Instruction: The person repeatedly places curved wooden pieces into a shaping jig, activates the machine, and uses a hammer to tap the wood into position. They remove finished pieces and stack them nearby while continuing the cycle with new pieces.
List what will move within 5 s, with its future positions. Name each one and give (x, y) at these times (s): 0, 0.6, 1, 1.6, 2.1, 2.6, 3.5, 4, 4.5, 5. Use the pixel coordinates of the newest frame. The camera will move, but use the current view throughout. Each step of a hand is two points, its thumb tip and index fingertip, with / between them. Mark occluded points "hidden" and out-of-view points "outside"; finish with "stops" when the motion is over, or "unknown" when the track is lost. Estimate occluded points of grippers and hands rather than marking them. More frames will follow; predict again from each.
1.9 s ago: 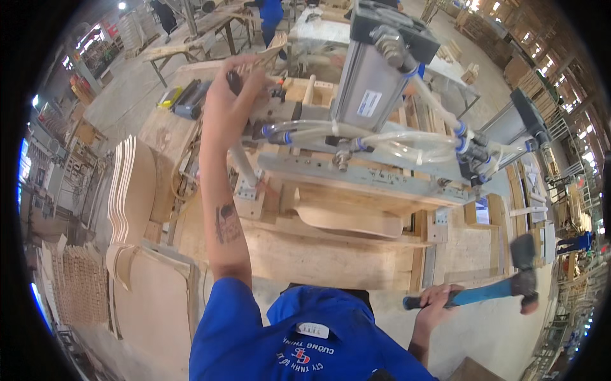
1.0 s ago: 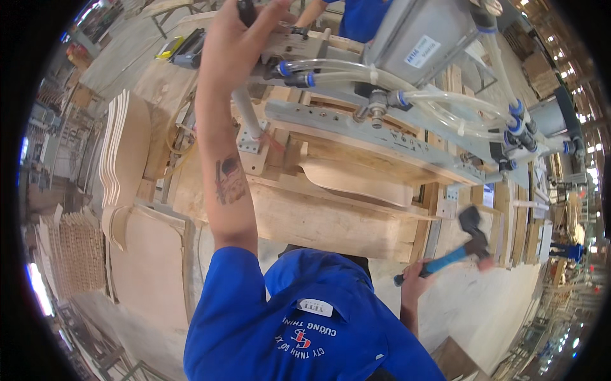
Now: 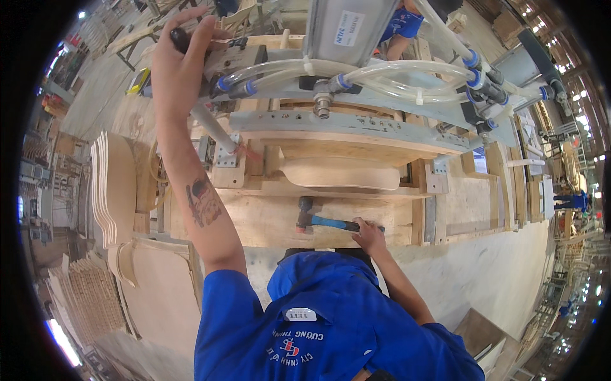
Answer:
curved plywood panel: (121, 186) (121, 186) (121, 186) (121, 186) (121, 186) (121, 186) (121, 186) (125, 177) (130, 185) (134, 181)
black valve lever: (181, 40) (181, 42) (180, 44) (212, 38) (193, 50) stops
left hand: (216, 18)/(212, 11) (213, 20)/(208, 14) (220, 25)/(215, 8) (230, 26)/(219, 15) (355, 293)/(356, 285) (354, 317)/(353, 310) (263, 269)/(258, 266) (128, 190)/(115, 183) (122, 188)/(110, 177) (126, 191)/(118, 190)
right hand: (354, 233)/(356, 221) (353, 232)/(357, 221) (352, 231)/(355, 220) (356, 230)/(358, 220) (350, 228)/(352, 219) (348, 230)/(349, 218) (353, 241)/(355, 233) (305, 260)/(305, 253) (297, 253)/(299, 246) (293, 245)/(291, 238)

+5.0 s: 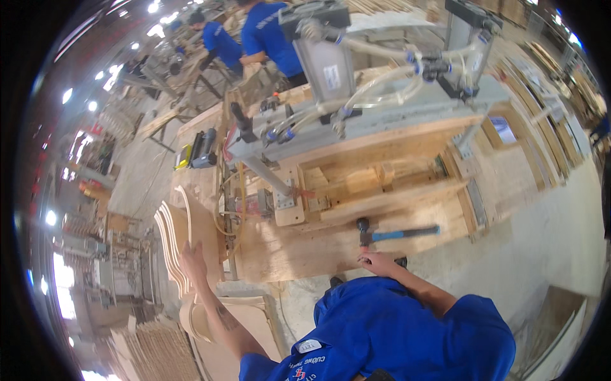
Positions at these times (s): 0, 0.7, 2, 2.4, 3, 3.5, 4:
curved plywood panel: (202, 238) (197, 182) (350, 256) (353, 261) (352, 277) (468, 259) (334, 278)
left hand: (199, 243)/(191, 244) (231, 350)/(208, 312) (323, 230)/(337, 221) (329, 234)/(334, 232) (329, 240)/(336, 246) (332, 236)/(339, 243) (334, 242)/(341, 250)
right hand: (360, 265)/(357, 259) (382, 214)/(374, 213) (414, 197)/(399, 201) (417, 204)/(405, 206) (484, 181)/(463, 172) (488, 315)/(460, 308) (514, 300)/(485, 311)

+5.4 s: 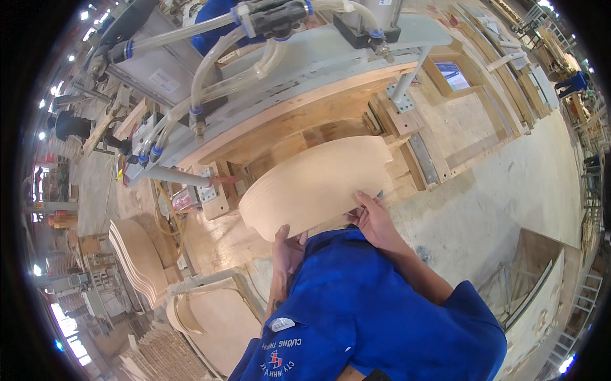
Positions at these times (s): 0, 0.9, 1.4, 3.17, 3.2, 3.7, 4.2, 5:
curved plywood panel: (315, 184) (306, 150) (310, 153) (302, 158) (302, 158) (301, 155) (306, 152) (307, 155)
left hand: (283, 225)/(288, 216) (280, 173)/(282, 167) (282, 177)/(286, 173) (287, 175)/(299, 174) (287, 175)/(300, 174) (285, 172)/(299, 171) (259, 175)/(265, 182) (98, 120)/(105, 110)
right hand: (361, 195)/(352, 189) (335, 144)/(327, 139) (337, 150)/(331, 144) (339, 152)/(334, 150) (339, 153)/(334, 150) (338, 150)/(333, 148) (335, 149)/(339, 151) (343, 152)/(344, 157)

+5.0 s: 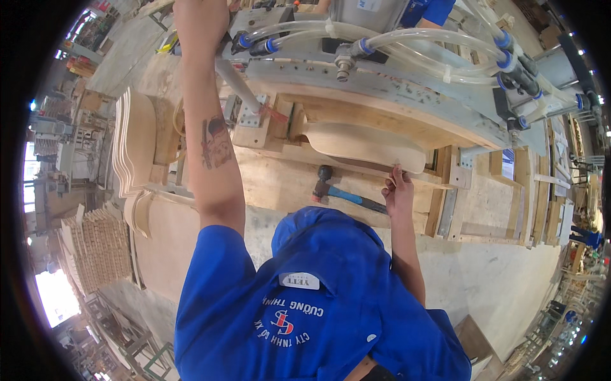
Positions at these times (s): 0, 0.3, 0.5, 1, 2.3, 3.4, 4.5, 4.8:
blue-handled mallet: (344, 195) (344, 195) (344, 195) (344, 195) (493, 240) (488, 268) (349, 204) (349, 207)
black valve lever: hidden hidden hidden hidden hidden (199, 4) outside outside
right hand: (398, 165)/(395, 169) (401, 164)/(395, 168) (403, 165)/(394, 168) (355, 204)/(361, 193) (455, 225)/(448, 223) (464, 252)/(458, 252) (358, 224)/(367, 223) (360, 217)/(366, 211)

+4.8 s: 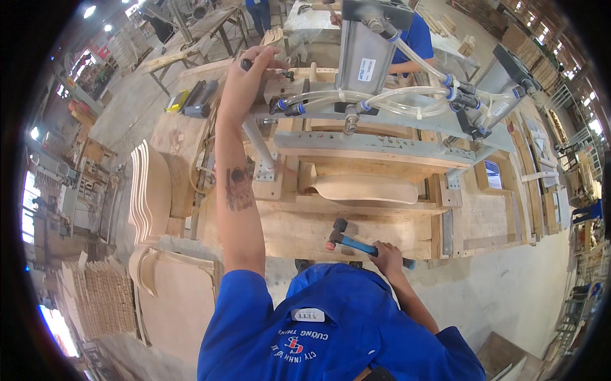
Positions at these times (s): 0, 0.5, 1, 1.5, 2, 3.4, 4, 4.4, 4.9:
black valve lever: (247, 65) (246, 67) (246, 67) (244, 67) (245, 67) (246, 67) (258, 67) (252, 83) (254, 74)
left hand: (271, 49)/(278, 52) (269, 50)/(275, 54) (266, 50)/(272, 55) (262, 51)/(268, 56) (264, 51)/(271, 56) (266, 51)/(273, 53) (268, 51)/(270, 43) (252, 66)/(245, 57) (297, 249)/(293, 241)

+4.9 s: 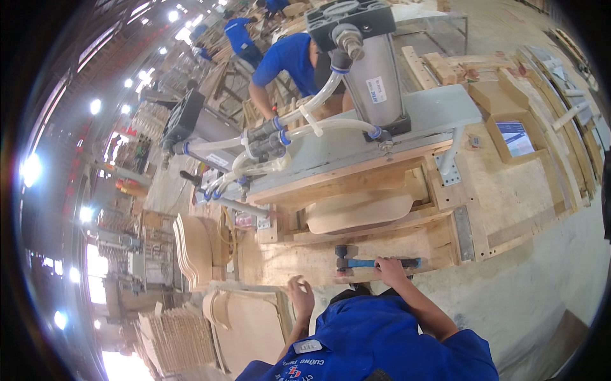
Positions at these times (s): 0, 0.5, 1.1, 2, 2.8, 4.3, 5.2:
left hand: (305, 280)/(301, 274) (323, 304)/(322, 305) (292, 298)/(295, 297) (286, 293)/(291, 296) (302, 300)/(292, 300) (316, 292)/(317, 295) (165, 350)/(175, 343)
right hand: (375, 268)/(378, 265) (377, 269)/(379, 266) (376, 265)/(382, 266) (399, 280)/(400, 281) (401, 272)/(388, 280) (401, 265)/(393, 273) (404, 259)/(401, 262)

